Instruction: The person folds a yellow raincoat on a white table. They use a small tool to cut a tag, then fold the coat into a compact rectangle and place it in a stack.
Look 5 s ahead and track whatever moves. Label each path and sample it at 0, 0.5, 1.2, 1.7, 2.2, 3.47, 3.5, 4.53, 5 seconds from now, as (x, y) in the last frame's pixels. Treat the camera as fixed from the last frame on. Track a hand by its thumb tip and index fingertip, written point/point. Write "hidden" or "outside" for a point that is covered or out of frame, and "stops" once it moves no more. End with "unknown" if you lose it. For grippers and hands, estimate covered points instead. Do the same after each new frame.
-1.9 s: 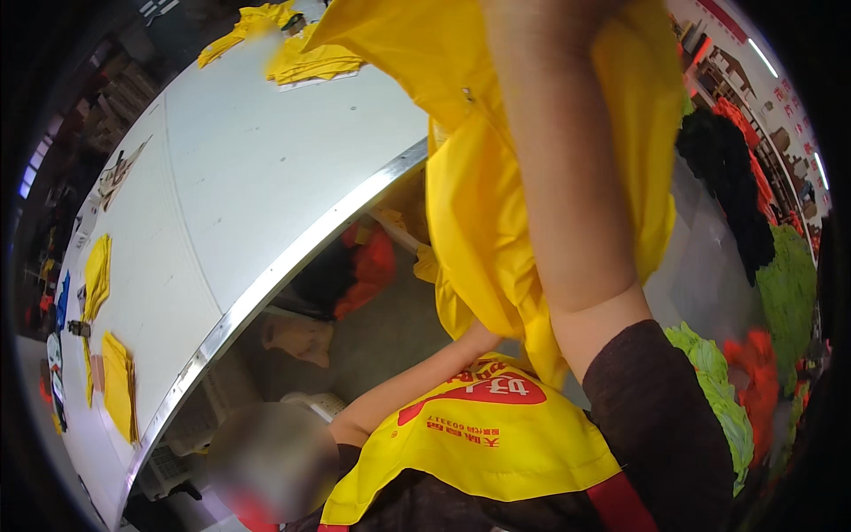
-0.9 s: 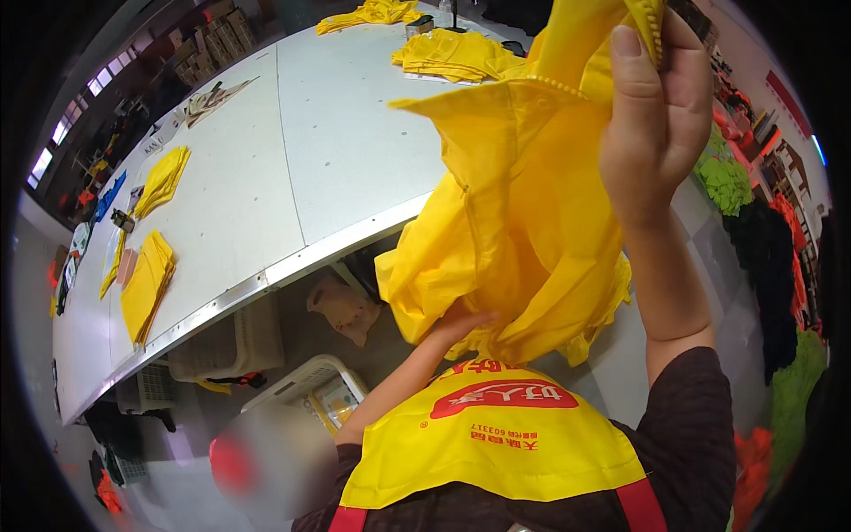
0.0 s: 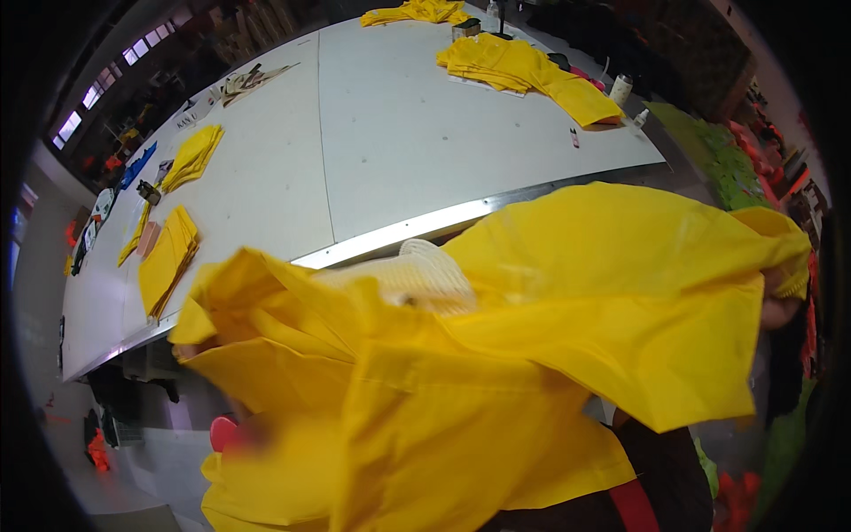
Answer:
yellow hooded raincoat: (479, 339) (378, 115) (394, 175) (395, 189) (384, 166) (386, 163) (386, 163) (394, 170) (393, 174)
left hand: (311, 287)/(290, 268) (185, 80)/(164, 78) (358, 249)/(319, 245) (266, 276)/(253, 269) (288, 189)/(280, 183) (383, 172)/(387, 176) (379, 166)/(384, 170) (323, 184)/(322, 185) (333, 160)/(327, 149)
right hand: (780, 295)/(791, 283) (601, 6)/(608, 1) (469, 223)/(504, 195) (556, 206)/(561, 193) (518, 134)/(525, 118) (381, 186)/(381, 192) (386, 188)/(386, 194) (444, 133)/(451, 133) (454, 142)/(467, 142)

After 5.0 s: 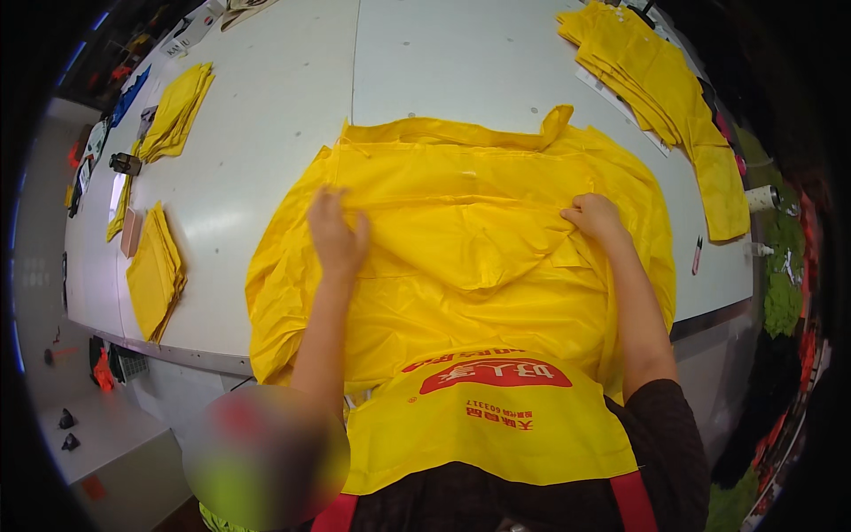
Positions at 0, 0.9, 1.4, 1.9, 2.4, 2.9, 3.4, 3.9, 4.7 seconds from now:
yellow hooded raincoat: (463, 266) (476, 255) (476, 251) (458, 254) (452, 261) (451, 255) (455, 253) (467, 259) (459, 264)
left hand: (366, 221)/(355, 201) (479, 314)/(464, 309) (471, 305)/(461, 307) (469, 306)/(462, 304) (339, 163)/(332, 165) (344, 153)/(342, 147) (353, 166)/(347, 161) (502, 254)/(508, 227) (361, 221)/(339, 215)
right hand: (563, 212)/(578, 215) (582, 161)/(591, 158) (583, 156)/(577, 148) (581, 137)/(577, 137) (592, 145)/(589, 148) (608, 139)/(603, 139) (541, 185)/(541, 177) (558, 218)/(576, 200) (487, 231)/(487, 204)

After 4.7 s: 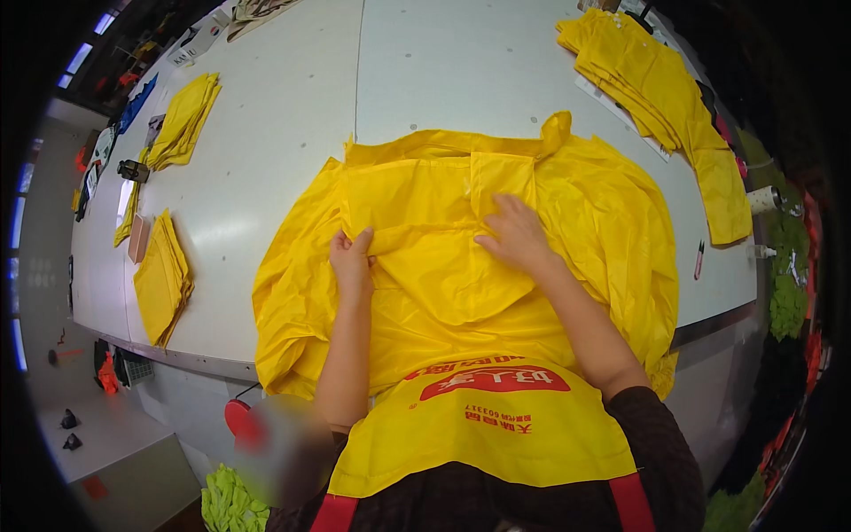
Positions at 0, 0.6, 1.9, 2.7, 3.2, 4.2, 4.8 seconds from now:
left hand: (368, 230)/(346, 223) (473, 249)/(476, 219) (454, 242)/(465, 227) (469, 245)/(458, 244) (467, 235)/(463, 225) (475, 234)/(475, 222) (476, 204)/(462, 205)
right hand: (491, 241)/(490, 214) (486, 249)/(485, 220) (487, 240)/(489, 213) (489, 252)/(490, 242) (487, 240)/(491, 230) (514, 201)/(519, 190) (497, 215)/(495, 202)

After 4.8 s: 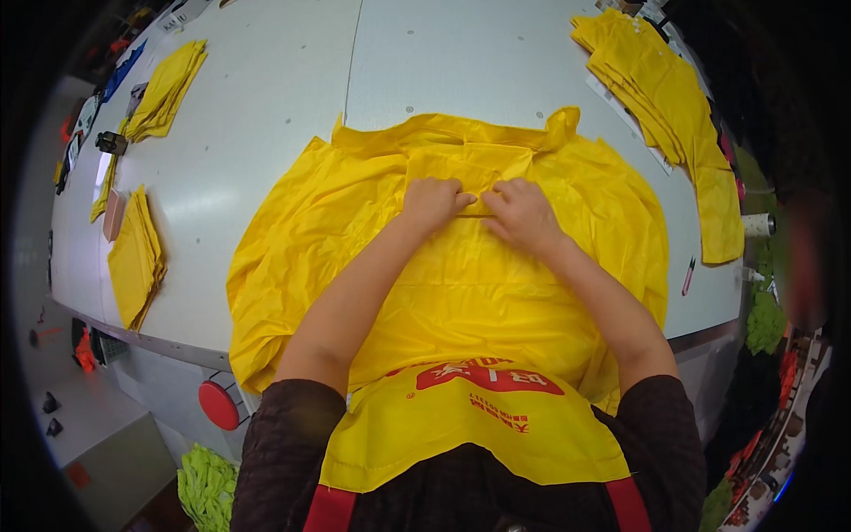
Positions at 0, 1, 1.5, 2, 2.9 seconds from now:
yellow hooded raincoat: (457, 266) (460, 252) (456, 249) stops
left hand: (470, 198)/(454, 197) (467, 174)/(471, 157) (472, 151)/(470, 141) (473, 144)/(466, 135) (475, 146)/(466, 137)
right hand: (492, 213)/(491, 199) (486, 167)/(485, 162) (482, 124)/(484, 118) (454, 115)/(461, 112) (527, 125)/(528, 123)

